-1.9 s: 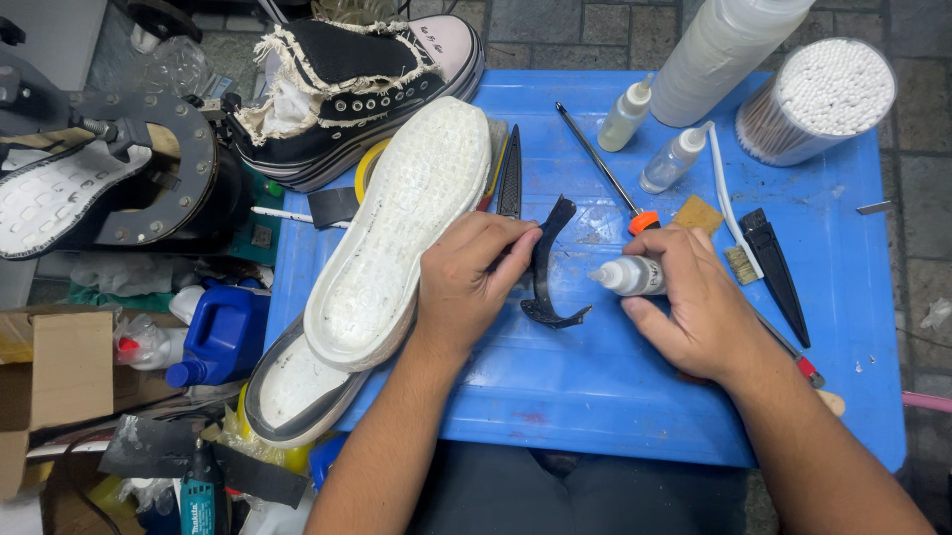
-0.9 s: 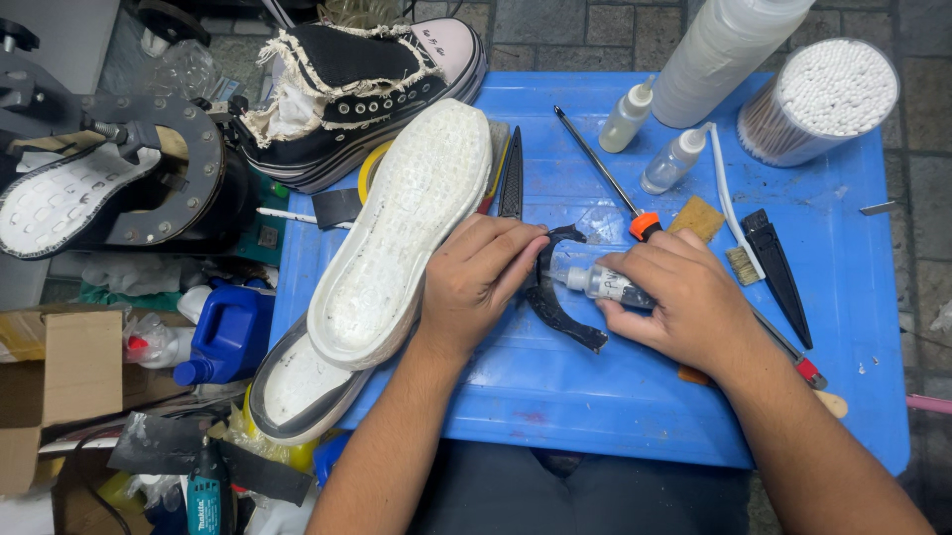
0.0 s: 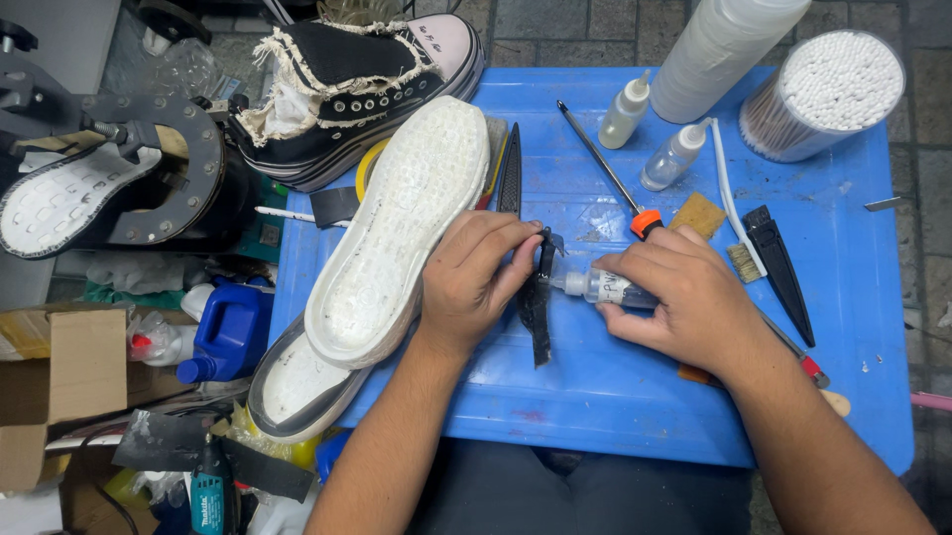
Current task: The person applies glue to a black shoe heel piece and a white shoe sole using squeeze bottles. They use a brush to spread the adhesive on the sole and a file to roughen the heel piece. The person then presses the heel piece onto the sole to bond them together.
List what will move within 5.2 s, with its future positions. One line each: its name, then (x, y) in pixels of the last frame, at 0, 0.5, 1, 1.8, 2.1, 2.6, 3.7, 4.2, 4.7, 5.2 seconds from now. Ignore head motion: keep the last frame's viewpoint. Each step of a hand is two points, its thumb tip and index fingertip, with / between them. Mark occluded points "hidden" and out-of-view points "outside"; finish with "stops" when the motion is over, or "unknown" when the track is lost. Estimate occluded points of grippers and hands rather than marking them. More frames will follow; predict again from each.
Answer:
black curved heel piece: (537, 294) (536, 287) (543, 279) (546, 271) (557, 267) (559, 263) (563, 269) stops
small labeled glue squeeze bottle: (613, 288) (618, 284) (619, 259) (614, 262) (622, 258) (634, 252) (618, 261) (623, 257) (612, 274) (615, 270)
left hand: (536, 242)/(530, 229) (530, 237)/(525, 227) (530, 235)/(523, 227) (530, 235)/(521, 220) (536, 246)/(534, 216) (528, 243)/(534, 200) (538, 263)/(566, 225) (544, 267)/(568, 232) stops
right hand: (604, 310)/(602, 269) (608, 310)/(607, 262) (597, 266)/(595, 239) (584, 270)/(590, 239) (600, 265)/(600, 233) (625, 269)/(620, 227) (617, 284)/(608, 239) (617, 282)/(606, 238) (615, 302)/(598, 253) (606, 297)/(595, 248)

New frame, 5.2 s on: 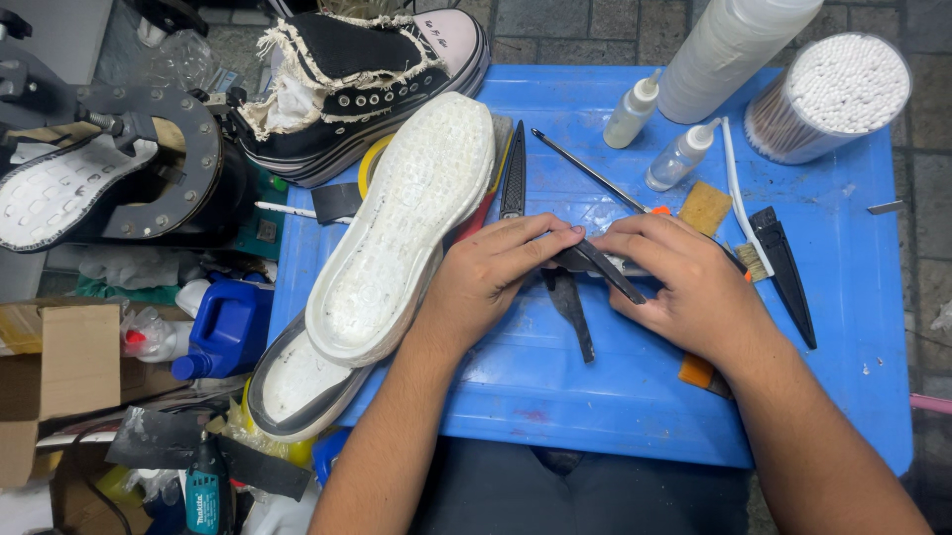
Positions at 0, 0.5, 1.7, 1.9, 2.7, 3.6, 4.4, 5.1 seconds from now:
small labeled glue squeeze bottle: (622, 267) (625, 277) (618, 264) (619, 263) (620, 268) (622, 271) (640, 274) (641, 267)
right hand: (612, 295)/(601, 246) (611, 300)/(601, 247) (621, 280)/(606, 244) (617, 282)/(606, 247) (619, 287)/(606, 255) (622, 290)/(605, 259) (644, 292)/(621, 262) (646, 284)/(623, 256)

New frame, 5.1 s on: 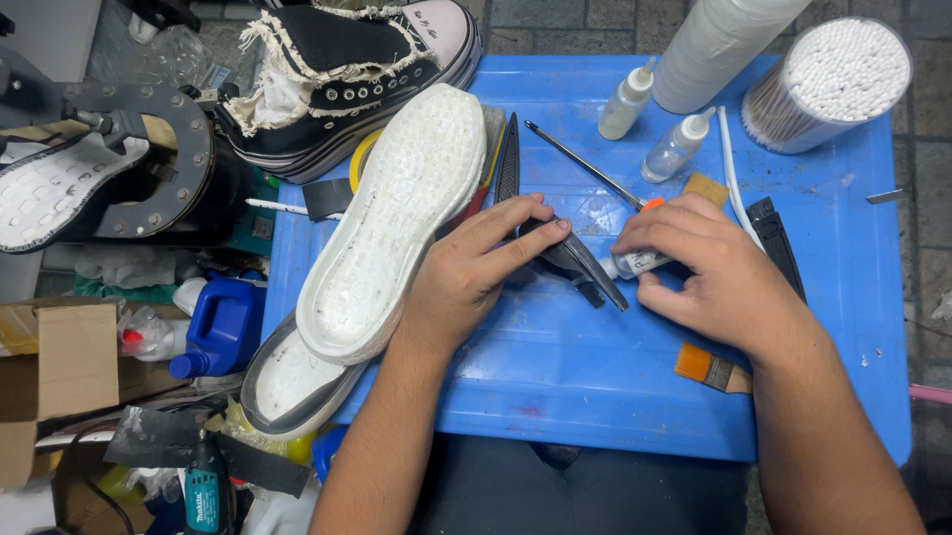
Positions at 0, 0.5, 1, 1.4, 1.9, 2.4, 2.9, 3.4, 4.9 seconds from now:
black curved heel piece: (568, 257) (566, 251) (568, 248) (567, 244) (564, 241) (562, 218) (568, 212) (556, 209) (601, 211)
small labeled glue squeeze bottle: (637, 262) (645, 257) (663, 253) (667, 249) (676, 240) (725, 221) (868, 191) (852, 203) (852, 203)
left hand: (531, 251)/(565, 222) (525, 254)/(565, 222) (522, 249)/(561, 220) (523, 244)/(559, 217) (525, 243)/(559, 216) (538, 238)/(546, 194) (548, 246)/(547, 200) (546, 241)/(534, 199) (531, 264)/(513, 245)
right hand: (641, 279)/(618, 251) (655, 271)/(630, 247) (669, 271)/(649, 241) (674, 267)/(652, 235) (682, 265)/(664, 230) (715, 250)/(727, 194) (838, 219)/(939, 162) (856, 244)/outside (627, 231)/(617, 230)

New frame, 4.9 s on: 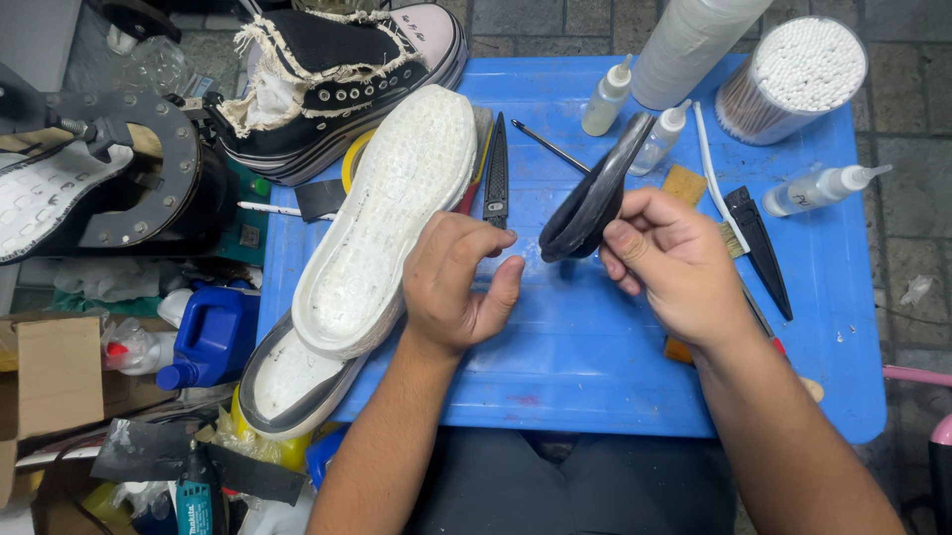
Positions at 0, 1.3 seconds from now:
black curved heel piece: (589, 205) (564, 144)
left hand: (524, 254)/(507, 236) (545, 168)/(541, 140)
right hand: (614, 223)/(605, 222) (678, 245)/(683, 245)

